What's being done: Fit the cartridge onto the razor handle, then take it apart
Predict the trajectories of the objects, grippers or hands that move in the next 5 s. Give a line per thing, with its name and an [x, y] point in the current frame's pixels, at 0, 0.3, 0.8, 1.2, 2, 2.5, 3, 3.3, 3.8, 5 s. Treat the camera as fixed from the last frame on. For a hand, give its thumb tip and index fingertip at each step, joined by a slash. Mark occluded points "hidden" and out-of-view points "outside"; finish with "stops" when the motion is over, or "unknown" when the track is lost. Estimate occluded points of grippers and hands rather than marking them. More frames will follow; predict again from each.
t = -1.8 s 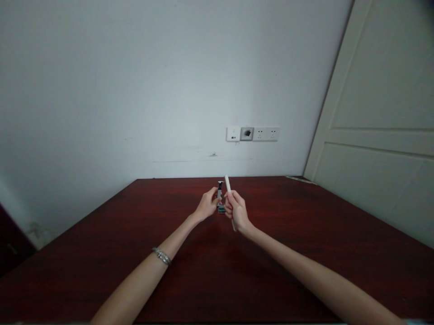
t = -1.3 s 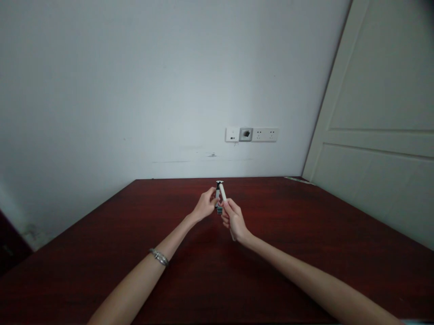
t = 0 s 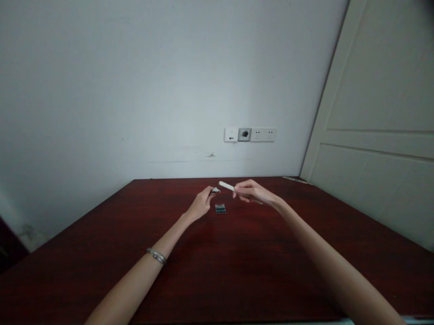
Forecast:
gray and black razor handle: [212, 194] [214, 195] [214, 197] [214, 195] [214, 194] [215, 196] [222, 196] [221, 194] stops
white toothbrush: [240, 191] [238, 198] [238, 196] [241, 194] [238, 196] [237, 197] [236, 180] [235, 178] [238, 178] [243, 175]
left hand: [213, 195]/[217, 194] [214, 196]/[219, 195] [216, 198]/[220, 197] [216, 197]/[219, 196] [215, 199]/[219, 197] [215, 200]/[218, 198] [226, 198]/[226, 196] stops
right hand: [236, 187]/[234, 197] [234, 195]/[232, 204] [234, 193]/[232, 202] [235, 193]/[234, 202] [233, 194]/[235, 203] [232, 195]/[235, 203] [231, 177]/[235, 185] [230, 176]/[233, 183] [232, 174]/[233, 182] [239, 170]/[239, 180]

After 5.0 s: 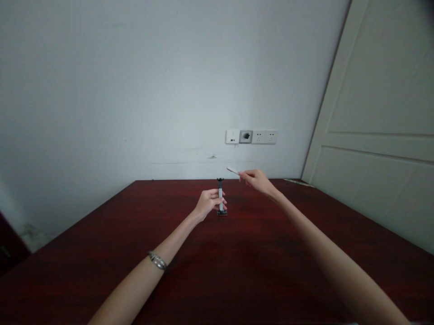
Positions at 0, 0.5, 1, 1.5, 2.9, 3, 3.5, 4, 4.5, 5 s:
white toothbrush: [245, 177] [236, 198] [233, 207] [232, 206] [224, 213] [227, 213] [237, 196] [236, 199] [234, 203] [239, 196]
left hand: [226, 199]/[225, 196] [225, 198]/[224, 195] [224, 198]/[223, 195] [224, 198]/[223, 194] [220, 199]/[222, 195] [220, 198]/[222, 194] stops
right hand: [241, 173]/[241, 182] [233, 193]/[230, 202] [230, 196]/[229, 205] [230, 196]/[229, 205] [222, 203]/[222, 214] [223, 204]/[222, 214] [236, 195]/[228, 189] [235, 199]/[226, 193] [233, 201]/[225, 196] [237, 195]/[229, 190]

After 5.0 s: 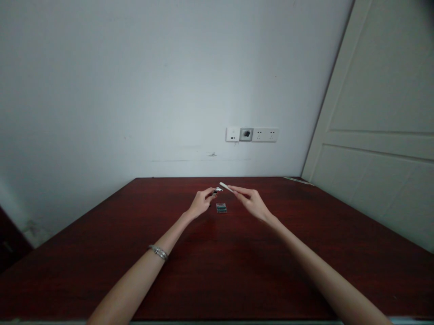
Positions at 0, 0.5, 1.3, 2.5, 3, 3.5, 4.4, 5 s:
white toothbrush: [237, 194] [232, 200] [235, 188] [239, 180] [238, 179] [240, 177] [235, 185] [230, 194]
left hand: [215, 196]/[219, 193] [214, 196]/[218, 191] [216, 196]/[216, 192] [222, 199]/[223, 196] [222, 200]/[223, 197] [224, 201]/[221, 198] [210, 192]/[213, 190] [210, 194]/[215, 191]
right hand: [235, 193]/[227, 188] [231, 198]/[222, 192] [233, 188]/[226, 182] [234, 180]/[228, 177] [234, 179]/[227, 176] [236, 178]/[229, 173] [233, 186]/[226, 182] [228, 193]/[220, 190]

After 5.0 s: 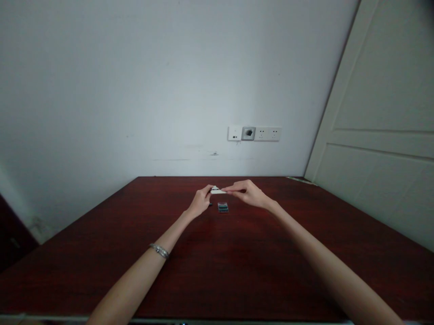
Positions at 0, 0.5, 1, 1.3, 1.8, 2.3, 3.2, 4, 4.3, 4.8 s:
gray and black razor handle: [210, 192] [213, 193] [217, 192] [216, 192] [217, 192] stops
white toothbrush: [233, 192] [231, 189] [234, 192] [233, 189] [236, 188] [233, 188] [237, 179] [242, 175] [242, 177] [246, 181]
left hand: [212, 193]/[217, 190] [215, 194]/[218, 191] [219, 196]/[221, 189] [218, 196]/[220, 190] [221, 197]/[220, 193] [222, 197]/[220, 193] [224, 193]/[224, 192] [225, 198]/[227, 195] [223, 197]/[225, 194] [223, 197]/[224, 193]
right hand: [230, 192]/[222, 189] [228, 190]/[221, 186] [232, 188]/[227, 184] [232, 185]/[227, 180] [234, 184]/[230, 179] [232, 185]/[227, 179] [235, 179]/[230, 175] [239, 177]/[232, 173] [239, 178]/[233, 175] [245, 179]/[240, 173]

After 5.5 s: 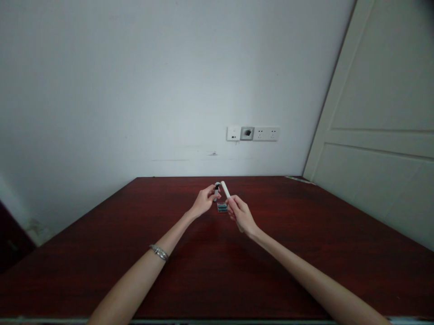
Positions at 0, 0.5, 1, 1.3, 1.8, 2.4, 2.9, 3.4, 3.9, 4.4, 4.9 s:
white toothbrush: [231, 205] [231, 203] [229, 204] [229, 203] [224, 212] [234, 197] [244, 189] [238, 181] [237, 176] stops
right hand: [230, 198]/[227, 204] [229, 197]/[226, 203] [226, 197]/[224, 203] [226, 197]/[224, 204] [223, 204]/[220, 210] [230, 196]/[226, 197] [239, 191]/[237, 191] [232, 180]/[232, 182] [226, 175]/[233, 180] [228, 175]/[235, 181] [232, 174]/[231, 177]

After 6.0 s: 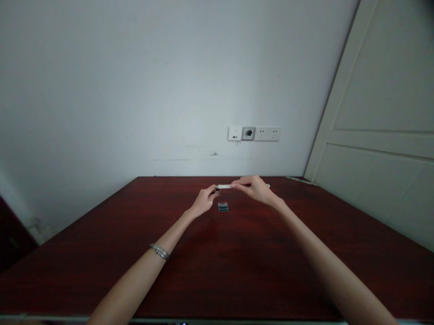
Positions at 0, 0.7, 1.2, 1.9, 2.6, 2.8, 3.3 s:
white toothbrush: [243, 186] [246, 184] [251, 195] [247, 211] [244, 213] [246, 215] hidden
right hand: [234, 187]/[231, 188] [244, 183]/[239, 184] [248, 195]/[246, 194] [245, 211]/[244, 211] [240, 210]/[241, 212] [240, 203]/[241, 204] [222, 201]/[224, 202]

